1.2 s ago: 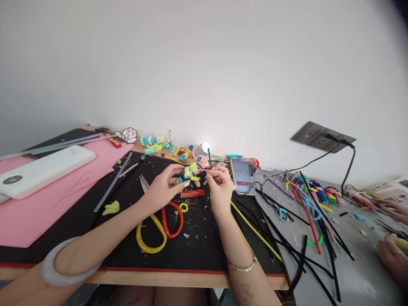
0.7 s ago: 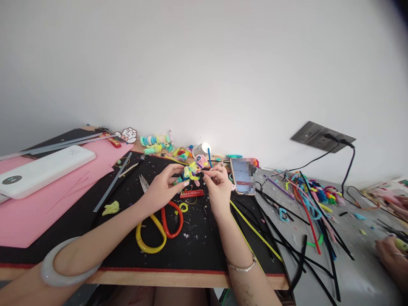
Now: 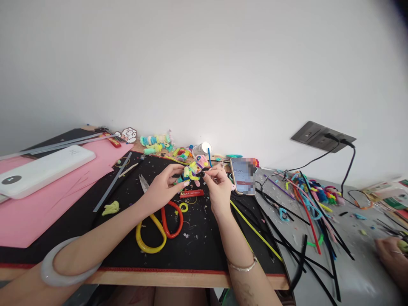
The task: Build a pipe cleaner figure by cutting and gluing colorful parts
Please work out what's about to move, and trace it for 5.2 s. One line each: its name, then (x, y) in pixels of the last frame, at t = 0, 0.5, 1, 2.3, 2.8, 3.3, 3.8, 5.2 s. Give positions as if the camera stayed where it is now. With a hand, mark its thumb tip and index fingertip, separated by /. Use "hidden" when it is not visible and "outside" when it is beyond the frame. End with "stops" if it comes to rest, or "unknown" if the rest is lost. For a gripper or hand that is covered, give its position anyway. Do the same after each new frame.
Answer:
right hand: (205, 174)/(205, 174) (205, 174)/(205, 175) (204, 174)/(204, 172) (211, 171)/(220, 166) (207, 173)/(209, 169) (203, 175)/(203, 180) (208, 173)/(208, 181) (204, 174)/(210, 173)

